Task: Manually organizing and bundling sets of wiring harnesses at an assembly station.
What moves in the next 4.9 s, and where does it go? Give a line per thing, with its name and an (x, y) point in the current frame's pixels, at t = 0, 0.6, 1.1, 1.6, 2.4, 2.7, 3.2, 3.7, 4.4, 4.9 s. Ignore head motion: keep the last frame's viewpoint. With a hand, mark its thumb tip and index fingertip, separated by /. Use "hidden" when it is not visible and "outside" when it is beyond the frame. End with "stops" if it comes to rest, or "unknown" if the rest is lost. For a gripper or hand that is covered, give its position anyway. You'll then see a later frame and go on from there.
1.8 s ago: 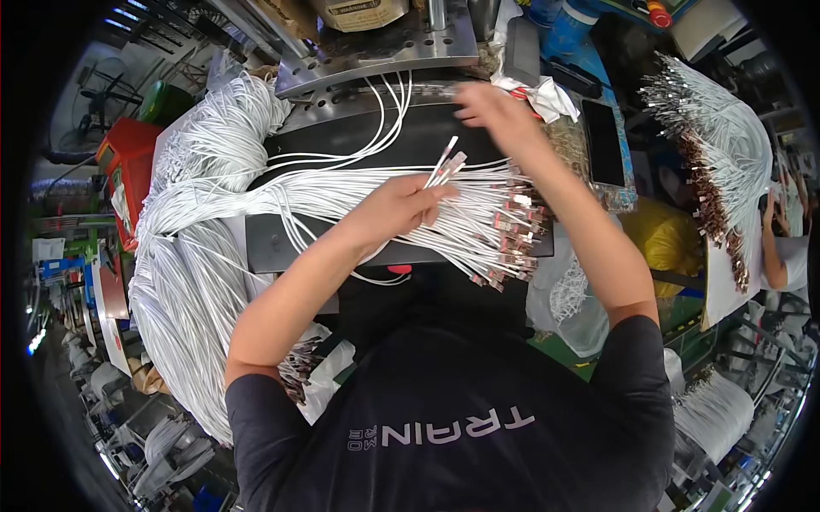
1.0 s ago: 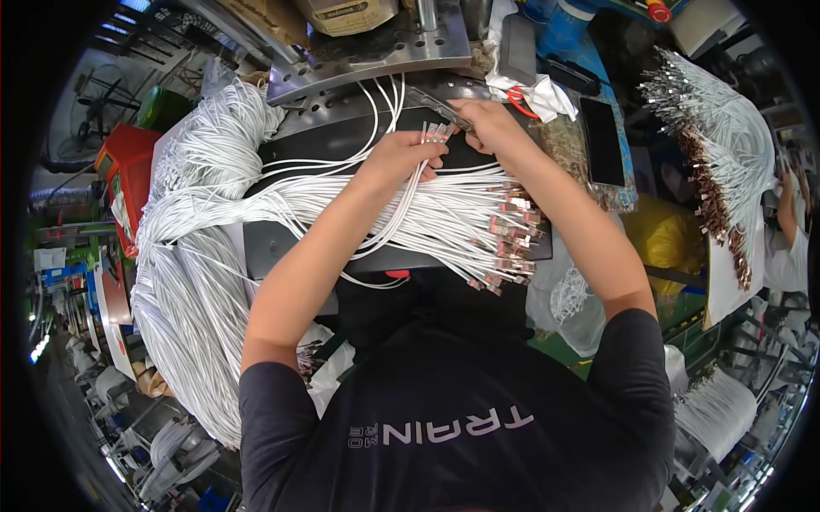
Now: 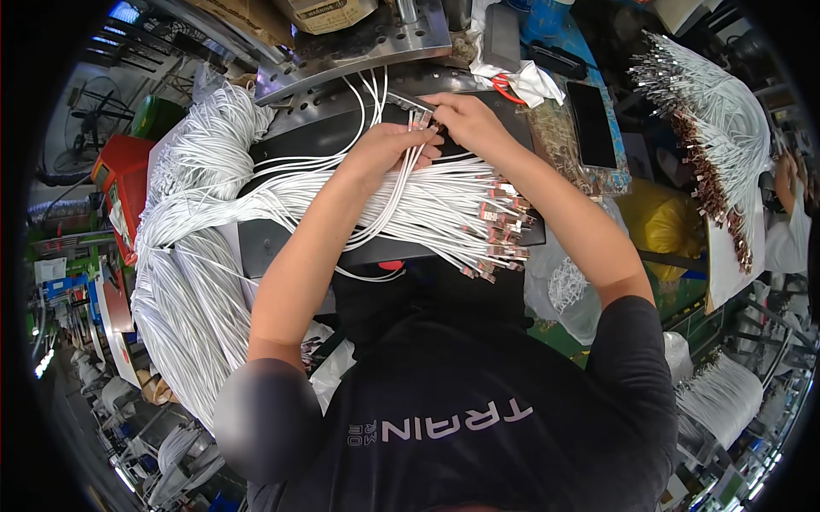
metal connector jig bar: (420, 104) (429, 108) (438, 109) (435, 109) (431, 116) (429, 124) (428, 133) (428, 133) (362, 61) hidden
metal connector jig bar: hidden hidden hidden hidden hidden hidden hidden (379, 61) (411, 92) (411, 92)
bunch of four white USB cables: (372, 105) (372, 105) (372, 105) (372, 105) (372, 105) (372, 105) (316, 97) (156, 216) hidden hidden
bunch of four white USB cables: (410, 156) (413, 158) (415, 159) (414, 161) (410, 166) (418, 172) (418, 185) (418, 185) (366, 116) (357, 113)
white plastic molding sprue: hidden hidden hidden hidden hidden hidden hidden (376, 82) (426, 108) (426, 108)
left hand: (431, 133)/(437, 142) (426, 129)/(429, 142) (425, 137)/(421, 150) (420, 137)/(420, 150) (410, 142)/(407, 161) (403, 136)/(389, 151) (348, 73)/(367, 84) (157, 195)/(172, 210) (402, 158)/(389, 160) (375, 66)/(368, 54)
right hand: (441, 110)/(426, 101) (436, 125)/(431, 109) (438, 131)/(437, 118) (442, 130)/(440, 115) (444, 141)/(440, 126) (444, 131)/(445, 115) (385, 2)/outside (403, 46)/(407, 37) (403, 50)/(406, 42) (379, 29)/(383, 19)

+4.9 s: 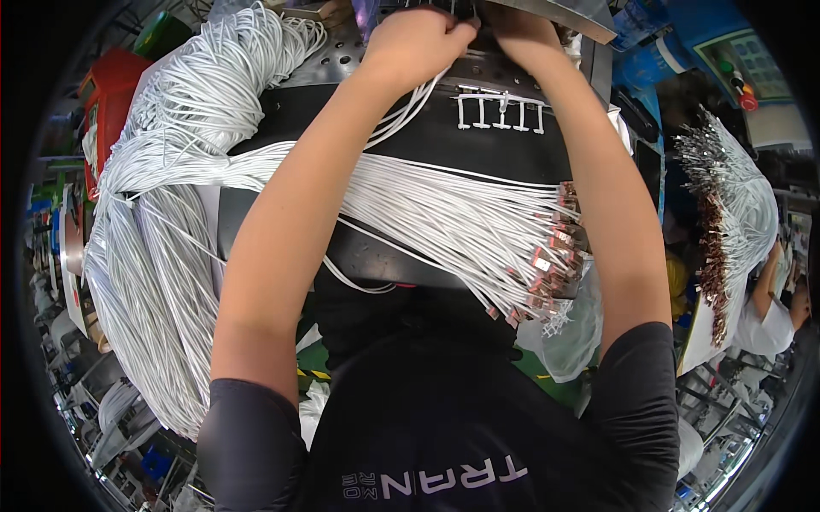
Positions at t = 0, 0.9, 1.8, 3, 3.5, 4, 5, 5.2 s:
bunch of four white USB cables: hidden hidden hidden hidden hidden hidden (460, 132) (521, 165)
white plastic molding sprue: (500, 111) (500, 111) (500, 111) (665, 277) hidden hidden hidden hidden
left hand: (460, 40)/(451, 23) (396, 157)/(396, 137) (312, 266)/(319, 268) unknown
right hand: (477, 1)/outside (632, 141)/(619, 129) (510, 304)/(518, 278) (678, 280)/(672, 265) (588, 285)/(585, 281) (498, 145)/(471, 117) (518, 165)/(506, 157) (584, 150)/(575, 138)

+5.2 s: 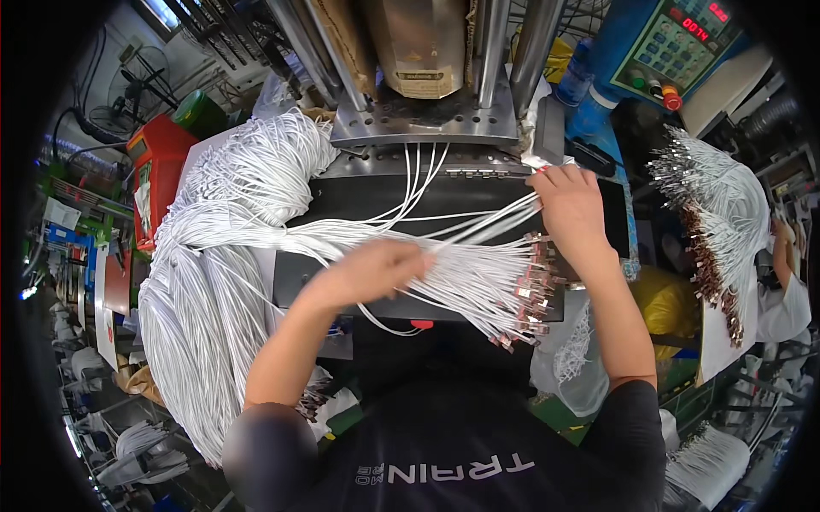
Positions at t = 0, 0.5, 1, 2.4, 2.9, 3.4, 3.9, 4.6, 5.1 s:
metal connector jig bar: (487, 173) (487, 173) (482, 176) (455, 182) (460, 183) (476, 188) (470, 187) (476, 189) (475, 197)
bunch of four white USB cables: (489, 221) (455, 234) (441, 222) (445, 234) (452, 231) (458, 239) (454, 236) (452, 236) (448, 240)
left hand: (427, 253)/(417, 267) (475, 222)/(482, 232) (442, 179)/(457, 186) (460, 215)/(463, 216) (466, 215)/(466, 219) (476, 217)/(473, 223) (469, 208)/(469, 220) (449, 201)/(449, 219) (460, 203)/(454, 226)
right hand: (538, 199)/(530, 191) (477, 191)/(467, 188) (504, 186)/(499, 162) (479, 186)/(463, 186) (480, 190)/(466, 186) (488, 211)/(480, 194) (485, 209)/(480, 192) (486, 214)/(487, 196) (486, 220)/(484, 211)

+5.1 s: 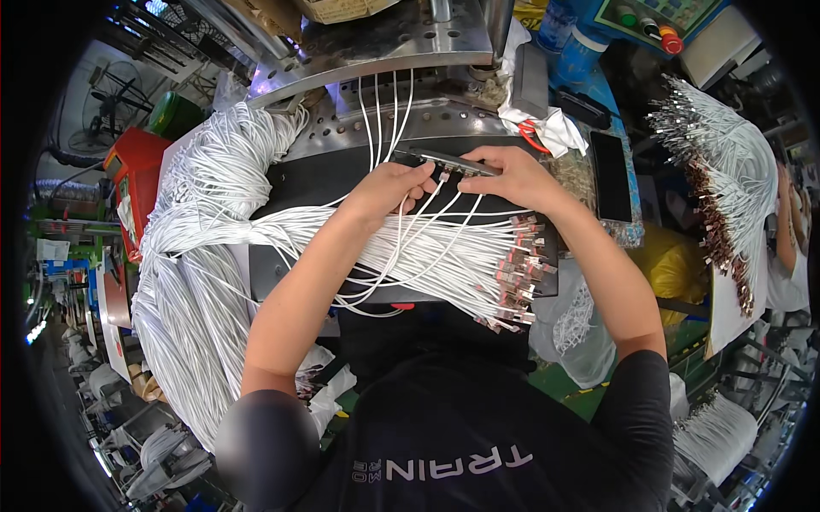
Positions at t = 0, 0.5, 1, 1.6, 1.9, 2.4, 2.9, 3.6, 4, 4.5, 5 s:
metal connector jig bar: (451, 161) (446, 180) (446, 180) (426, 163) hidden hidden hidden hidden hidden hidden hidden
bunch of four white USB cables: (386, 122) (375, 114) (128, 161) hidden hidden hidden hidden hidden hidden hidden hidden
bunch of four white USB cables: (423, 212) (436, 235) (436, 235) (423, 204) (391, 107) (394, 128) (384, 130) (376, 137) stops
white plastic molding sprue: hidden hidden (387, 93) (431, 156) stops
left hand: (434, 171)/(431, 196) (389, 100)/(404, 113) (132, 156)/(147, 160) (439, 248)/(433, 236) (422, 144)/(405, 148) (400, 96)/(394, 104) (380, 87)/(371, 63) (328, 312)/(344, 322) (335, 312)/(343, 315) (335, 310)/(342, 313) (414, 299)/(413, 279)
right hand: (464, 187)/(463, 176) (411, 43)/(426, 34) (415, 67)/(426, 57) (472, 168)/(470, 151) (426, 65)/(429, 60) (428, 51)/(433, 44) (391, 89)/(398, 64) (546, 317)/(548, 308) (522, 313)/(536, 283) (529, 314)/(533, 294) (519, 216)/(505, 204)

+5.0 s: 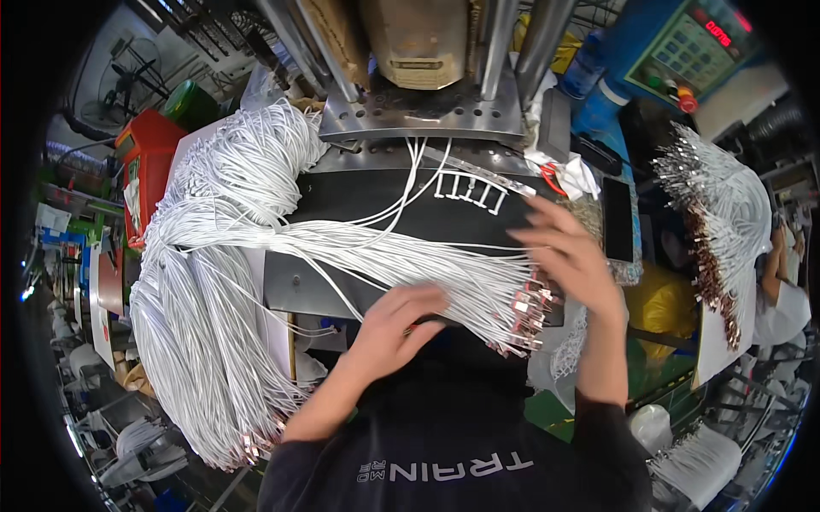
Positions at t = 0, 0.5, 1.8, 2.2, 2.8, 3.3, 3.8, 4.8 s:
metal connector jig bar: (477, 172) (477, 172) (477, 172) (477, 172) (476, 179) (478, 173) (477, 170) (482, 188)
bunch of four white USB cables: hidden (467, 230) (448, 203) (457, 270) (443, 227) (454, 233) stops
left hand: (435, 320)/(435, 301) (359, 223)/(358, 203) (366, 233)/(363, 226) (475, 270)/(487, 277) (458, 196)/(463, 201) (477, 210)/(480, 225) (477, 210)/(473, 224) (468, 211)/(463, 221)
right hand: (539, 250)/(526, 238) (619, 332)/(611, 335) (509, 209)/(512, 198) (517, 204)/(509, 195) (492, 194)/(491, 173) (499, 179)/(484, 173) (495, 193)/(487, 178) (486, 210)/(486, 193)

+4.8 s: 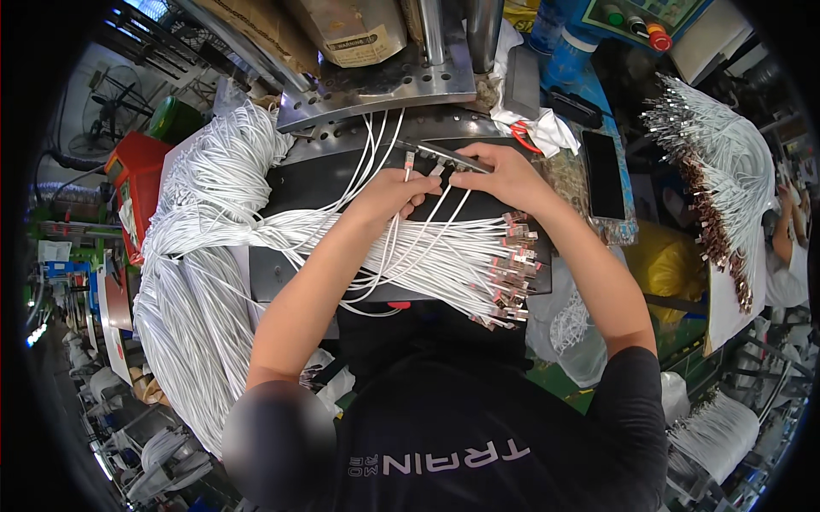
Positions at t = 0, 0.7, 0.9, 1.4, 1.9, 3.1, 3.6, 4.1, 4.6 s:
metal connector jig bar: (446, 156) (438, 165) (437, 169) (433, 177) (433, 177) (379, 103) hidden hidden hidden
bunch of four white USB cables: (377, 145) (377, 145) (377, 145) (379, 134) (374, 107) hidden hidden hidden hidden
bunch of four white USB cables: (420, 209) (417, 216) (420, 219) (434, 228) (434, 228) (393, 159) (381, 154) (390, 140) (379, 136)
left hand: (437, 182)/(436, 193) (420, 186)/(415, 201) (422, 192)/(412, 205) (408, 112)/(391, 112) (403, 106)/(391, 114) (420, 212)/(407, 206) (403, 92)/(394, 87) (371, 92)/(366, 65) (323, 294)/(350, 291)
right hand: (456, 179)/(456, 162) (456, 189)/(456, 175) (459, 194)/(461, 181) (458, 114)/(459, 105) (425, 43)/(438, 39) (436, 97)/(434, 88) (418, 49)/(422, 47) (394, 91)/(402, 68) (608, 195)/(595, 199)

